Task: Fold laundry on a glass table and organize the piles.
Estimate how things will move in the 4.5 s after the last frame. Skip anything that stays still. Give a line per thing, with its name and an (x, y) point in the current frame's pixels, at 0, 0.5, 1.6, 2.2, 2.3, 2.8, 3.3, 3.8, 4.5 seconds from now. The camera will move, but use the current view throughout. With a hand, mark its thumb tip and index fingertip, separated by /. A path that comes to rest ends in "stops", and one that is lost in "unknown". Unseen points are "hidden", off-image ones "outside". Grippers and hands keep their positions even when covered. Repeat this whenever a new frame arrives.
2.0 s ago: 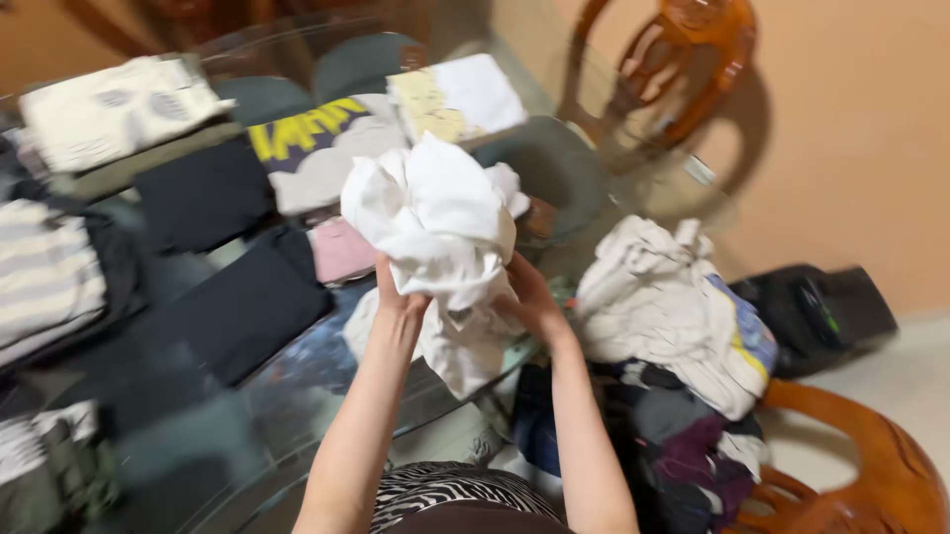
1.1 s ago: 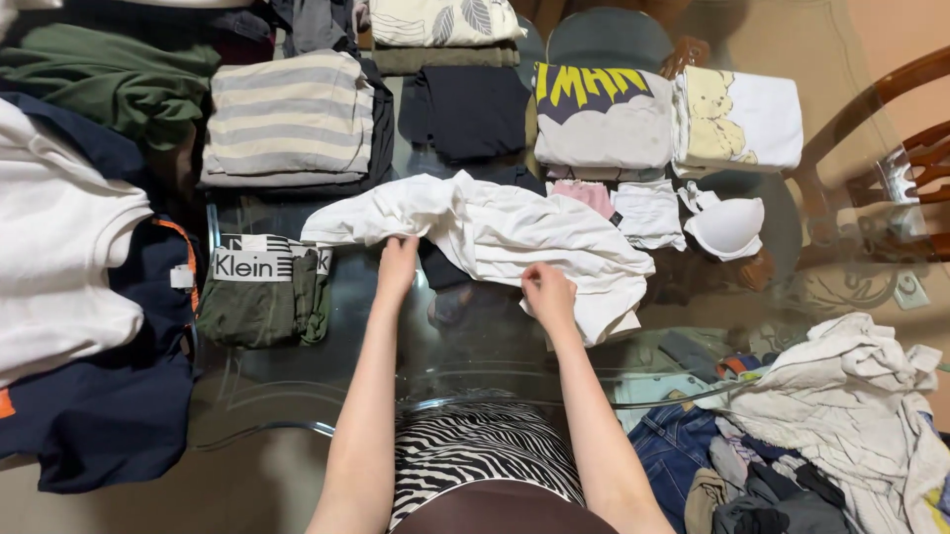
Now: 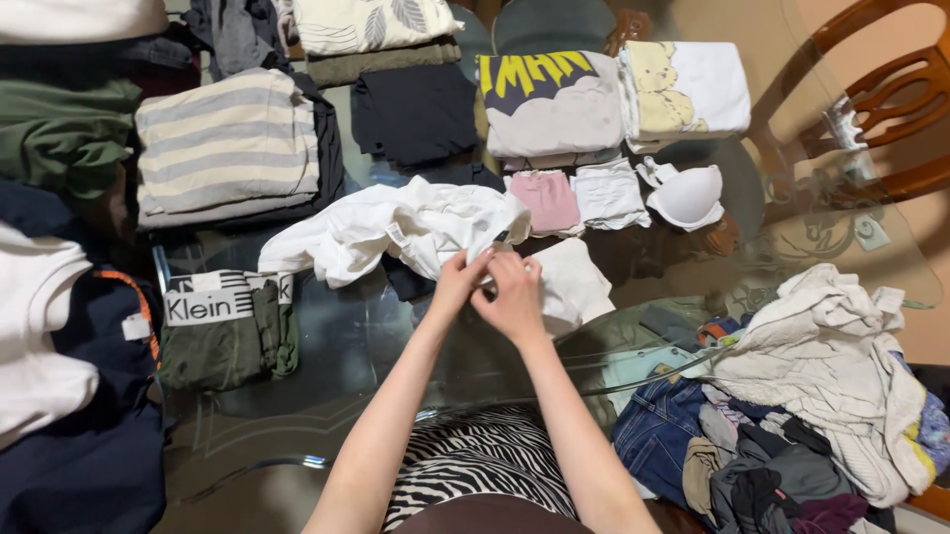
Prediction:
white New York print T-shirt: (423, 230) (407, 244) (417, 265) (421, 275) (420, 276) (368, 295) (368, 317) (378, 316) (349, 286)
left hand: (485, 252)/(490, 257) (436, 254)/(452, 264) (395, 256)/(403, 250) (403, 278)/(367, 237) (391, 282)/(364, 252) (278, 300)/(295, 281) (283, 323)/(294, 305) (351, 338)/(316, 311) (261, 303)/(293, 269)
right hand: (475, 288)/(483, 267) (454, 271)/(460, 269) (499, 236)/(475, 234) (496, 233)/(469, 227) (484, 234)/(464, 229) (428, 270)/(417, 257) (415, 254)/(379, 264) (429, 255)/(402, 256) (417, 257)/(395, 258)

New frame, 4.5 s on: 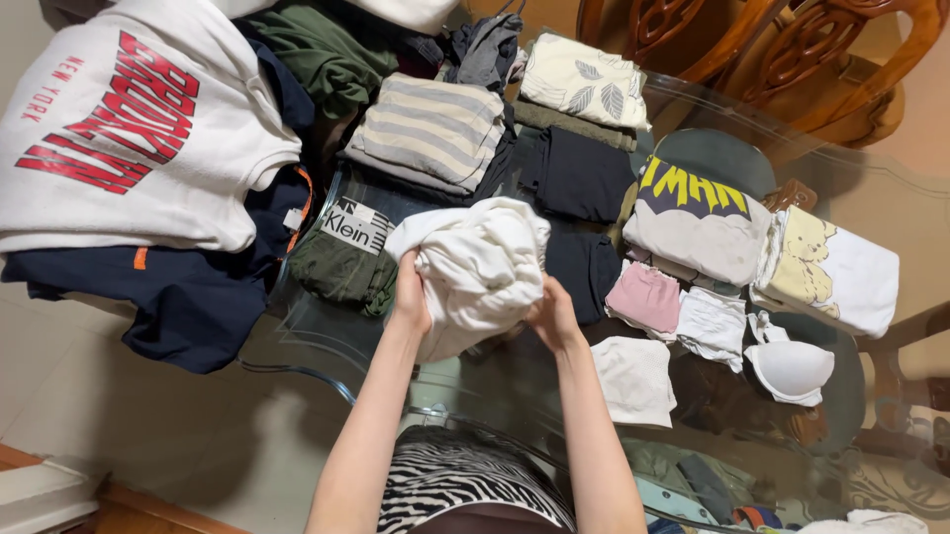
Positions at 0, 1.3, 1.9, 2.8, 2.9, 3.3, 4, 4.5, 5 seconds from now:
white New York print T-shirt: (475, 270) (489, 304) (320, 357) (161, 520) (148, 503) (101, 461) outside (162, 426) (96, 525)
left hand: (414, 245)/(445, 236) (422, 280)/(451, 267) (354, 430)/(314, 403) (64, 495)/(73, 451) (100, 462)/(111, 423) (8, 505)/(37, 492) (13, 521)/outside (108, 519)/(110, 501) outside/(48, 526)
right hand: (538, 277)/(517, 270) (547, 269)/(515, 264) (356, 317)/(376, 323) (199, 440)/(187, 452) (218, 446)/(209, 447) (97, 387)/(64, 406) outside/(16, 466) (17, 400)/(4, 353) (107, 473)/(84, 466)

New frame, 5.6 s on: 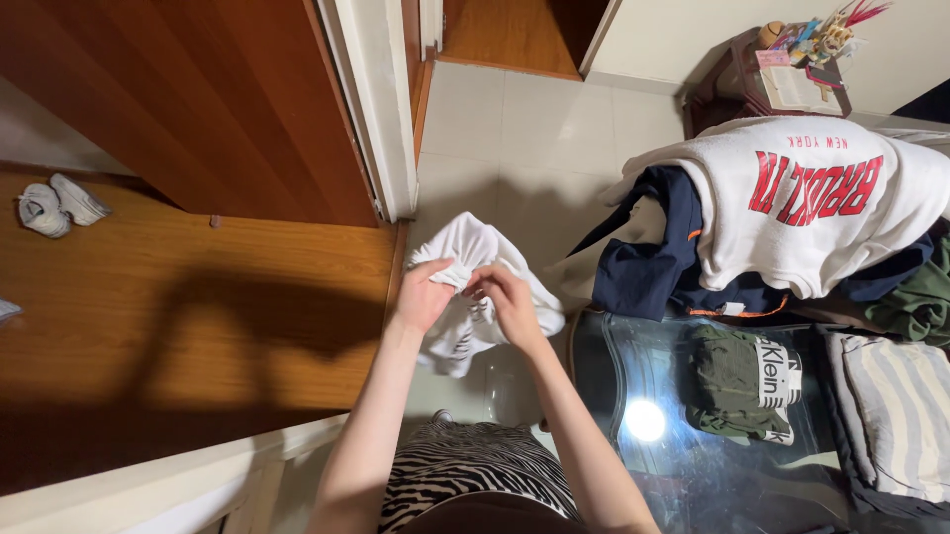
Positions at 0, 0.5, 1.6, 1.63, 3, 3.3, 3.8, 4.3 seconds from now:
white New York print T-shirt: (475, 282) (415, 287) (440, 308) (441, 311) (499, 304) (491, 291) (484, 309) (498, 266)
left hand: (445, 263)/(458, 254) (441, 261)/(453, 254) (460, 285)/(466, 267) (460, 283)/(465, 265) (416, 305)/(411, 278) (375, 272)/(384, 266) (418, 307)/(418, 297) (419, 270)/(418, 267)
right hand: (486, 287)/(476, 280) (463, 297)/(473, 292) (468, 306)/(472, 261) (469, 300)/(471, 260) (594, 238)/(597, 238) (615, 237)/(616, 233) (552, 244)/(557, 242) (566, 256)/(569, 253)

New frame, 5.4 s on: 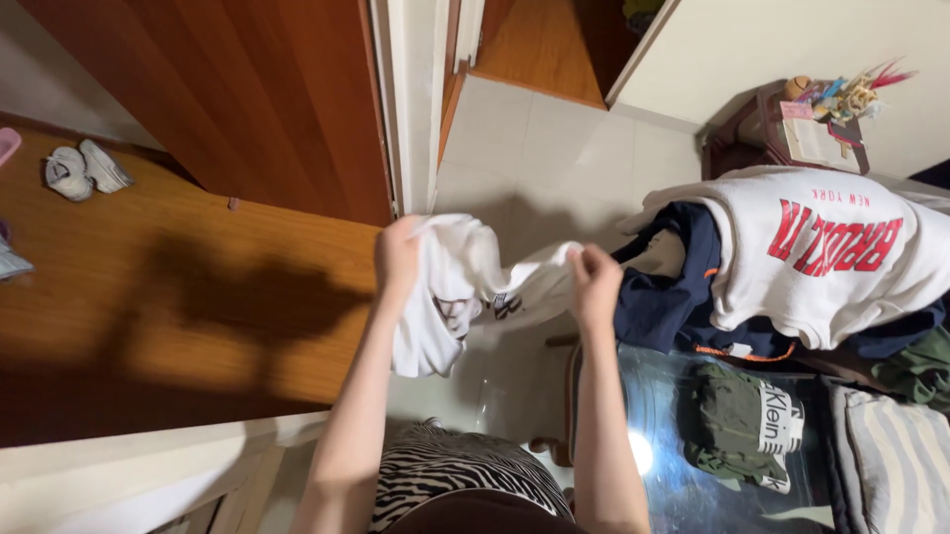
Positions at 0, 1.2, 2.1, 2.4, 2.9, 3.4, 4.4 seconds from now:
white New York print T-shirt: (468, 289) (492, 334) (481, 297) (477, 310) (474, 307) (466, 306) (456, 313)
left hand: (421, 228)/(424, 225) (524, 248)/(494, 206) (529, 247)/(528, 238) (514, 244)/(504, 236) (504, 254)/(489, 249) (497, 248)/(469, 254) (478, 254)/(461, 249)
right hand: (572, 255)/(581, 264) (514, 261)/(511, 260) (518, 277)/(526, 264) (497, 296)/(500, 288) (490, 315)/(488, 295) (493, 370)/(504, 351) (472, 331)/(476, 304)

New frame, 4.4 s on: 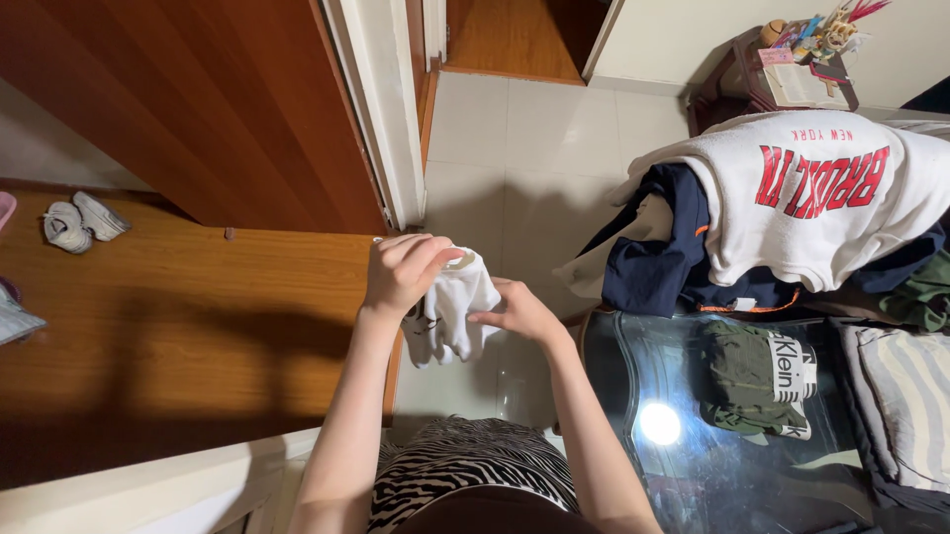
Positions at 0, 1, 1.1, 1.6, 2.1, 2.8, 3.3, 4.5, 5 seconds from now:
white New York print T-shirt: (450, 309) (487, 274) (480, 274) (493, 274) (440, 320) (426, 259) (479, 346) (738, 484) outside
left hand: (461, 247)/(443, 244) (425, 234)/(424, 218) (409, 224)/(406, 211) (398, 227)/(401, 202) (364, 194)/(346, 163) (347, 183)/(325, 137) (482, 198)/(479, 123) (734, 378)/(762, 391) outside
right hand: (471, 323)/(472, 295) (567, 257)/(575, 226) (580, 260)/(588, 219) (618, 239)/(623, 220) (565, 278)/(504, 296) (536, 316)/(555, 315) (507, 366)/(498, 361) outside/(833, 508) outside

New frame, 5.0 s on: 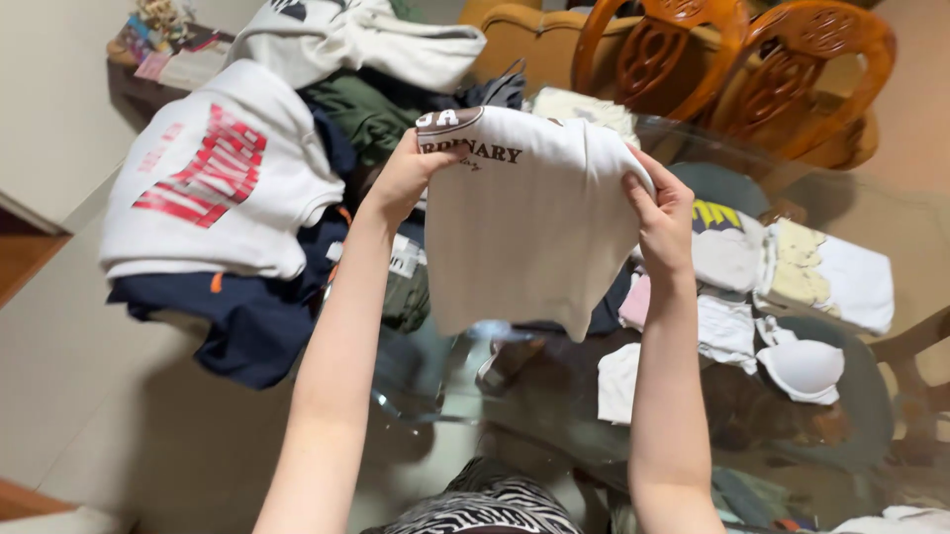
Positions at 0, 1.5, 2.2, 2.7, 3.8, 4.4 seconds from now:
white New York print T-shirt: (527, 215) (514, 292) (519, 282) (522, 288) (521, 301) (519, 295)
left hand: (464, 152)/(471, 126) (452, 340)/(446, 340) (492, 290)/(487, 261) (504, 308)/(502, 281) (499, 308)/(498, 282) (491, 313)/(495, 290)
right hand: (623, 177)/(625, 147) (534, 356)/(539, 356) (507, 298)/(516, 272) (533, 328)/(534, 338) (548, 347)/(547, 362) (499, 317)/(499, 296)

